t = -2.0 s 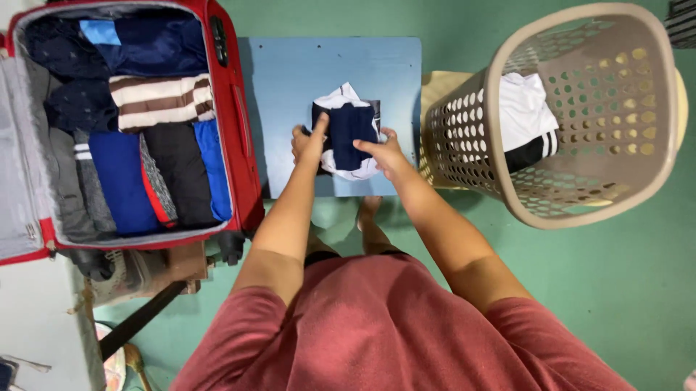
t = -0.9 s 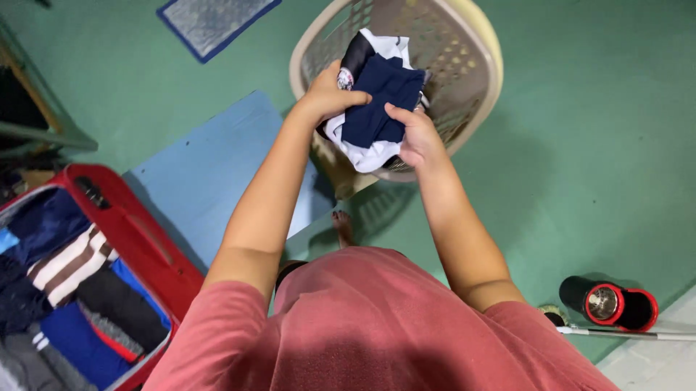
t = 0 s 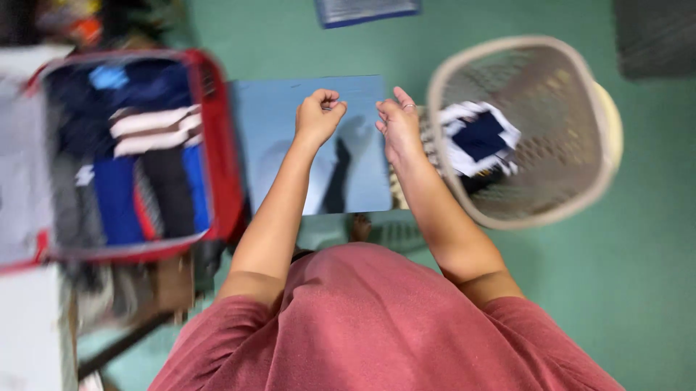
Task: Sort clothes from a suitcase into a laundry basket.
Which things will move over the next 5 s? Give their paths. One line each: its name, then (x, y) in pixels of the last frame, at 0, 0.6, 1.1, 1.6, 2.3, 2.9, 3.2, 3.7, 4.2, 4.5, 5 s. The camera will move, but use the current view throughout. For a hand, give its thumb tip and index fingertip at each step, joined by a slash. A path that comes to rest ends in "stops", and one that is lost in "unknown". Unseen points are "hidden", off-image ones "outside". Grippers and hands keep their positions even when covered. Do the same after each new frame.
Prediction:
black, white and purple jersey: (169, 192) (169, 192) (171, 171) (173, 169) (167, 120) (278, 140) (285, 135) (338, 122) (347, 109) (356, 101) (354, 101)
left hand: (344, 103)/(335, 95) (175, 157)/(170, 156) (206, 166)/(187, 162) (210, 169)/(189, 162) (206, 112)/(226, 106) (282, 124)/(274, 113) (295, 118)/(297, 108) (313, 116)/(304, 114) (344, 142)/(327, 133) (308, 139)/(283, 121) (300, 128)/(273, 119)
right hand: (381, 103)/(395, 88) (224, 150)/(220, 147) (213, 153)/(211, 152) (216, 153)/(213, 151) (229, 112)/(221, 118) (306, 133)/(296, 136) (307, 127)/(308, 119) (370, 104)/(374, 106) (389, 87)/(389, 86) (420, 79)/(416, 93) (424, 78)/(421, 77)

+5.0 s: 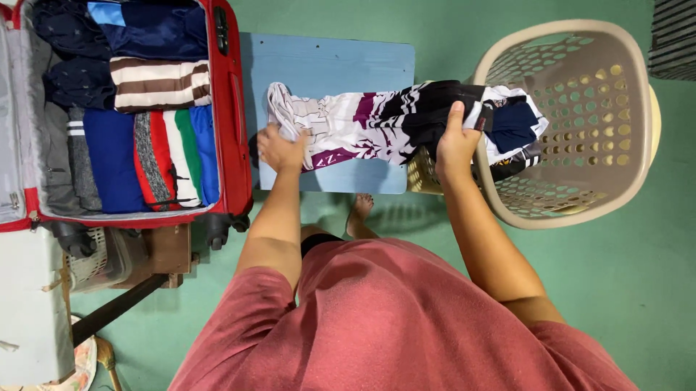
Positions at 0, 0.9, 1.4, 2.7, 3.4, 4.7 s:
black, white and purple jersey: (375, 125) (322, 130) (320, 136) (359, 132) stops
bright blue garment: (206, 153) (206, 153) (206, 153) (228, 152) (162, 146) (327, 144)
left hand: (304, 135)/(273, 123) (278, 147)/(280, 123) (267, 143)/(264, 144) (238, 160)/(215, 154) (162, 153)/(179, 129) (284, 104)/(337, 103)
right hand: (460, 104)/(455, 100) (327, 133)/(324, 110) (370, 140)/(383, 137) (257, 147)/(250, 142) (249, 124)/(243, 127) (344, 114)/(319, 91)

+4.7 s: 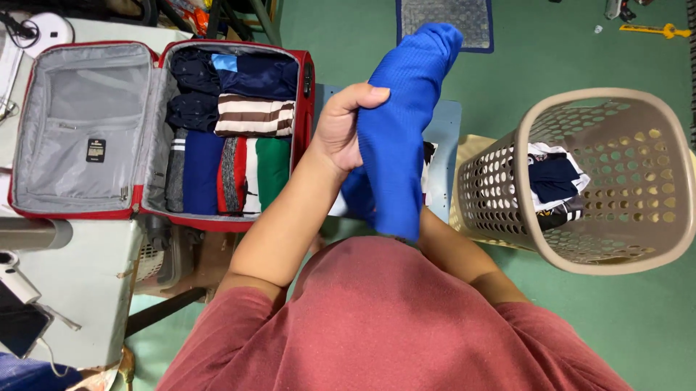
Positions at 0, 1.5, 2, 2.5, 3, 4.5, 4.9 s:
bright blue garment: (400, 130) (382, 177) (413, 152) (396, 169) (472, 165) (535, 163) (535, 163)
left hand: (380, 90)/(417, 95) (365, 150)/(379, 163) (379, 149)/(353, 151) (383, 167)/(387, 169) (429, 153)/(448, 163) (311, 136)/(308, 127) (218, 162)/(217, 156)
right hand: (401, 126)/(381, 107) (410, 159)/(391, 161) (443, 186)/(443, 182) (448, 167)/(456, 160) (527, 167)/(502, 147) (359, 135)/(352, 133) (282, 153)/(275, 155)

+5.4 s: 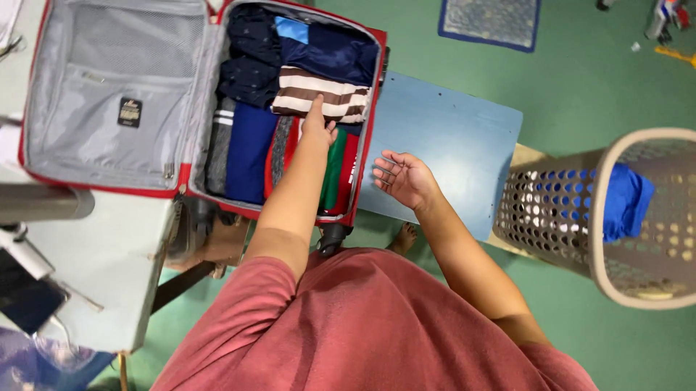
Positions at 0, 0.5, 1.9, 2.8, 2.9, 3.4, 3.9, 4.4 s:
brown and white striped shirt: (321, 97) (326, 85) (470, 168) (476, 167) (472, 167) (476, 190) (454, 145) (466, 156)
left hand: (321, 94)/(324, 107) (314, 85)/(317, 86) (407, 140)/(415, 148) (405, 152)/(403, 155) (390, 155)/(387, 163) (412, 159)/(401, 156) (397, 115)/(387, 98) (449, 153)/(452, 148)
right hand: (396, 154)/(385, 153) (392, 146)/(381, 145) (520, 164)/(508, 149) (528, 164)/(508, 153) (521, 182)/(512, 160) (524, 216)/(528, 207) (478, 188)/(468, 183) (482, 164)/(474, 159)

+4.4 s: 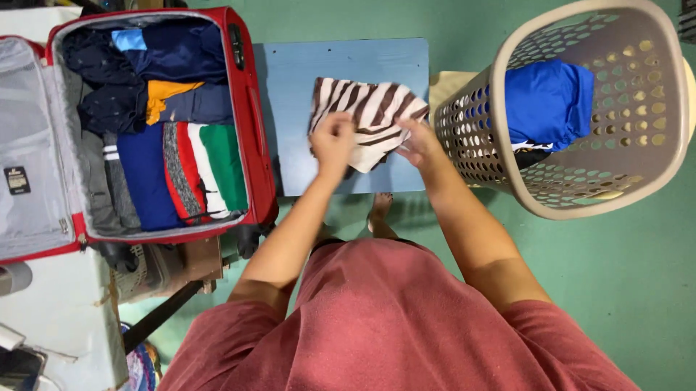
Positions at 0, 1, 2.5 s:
brown and white striped shirt: (364, 119) (463, 149) (585, 154)
left hand: (346, 123)/(348, 116) (404, 136)/(444, 112) (261, 149)/(257, 144)
right hand: (398, 119)/(392, 116) (497, 142)/(462, 137) (356, 148)/(344, 150)

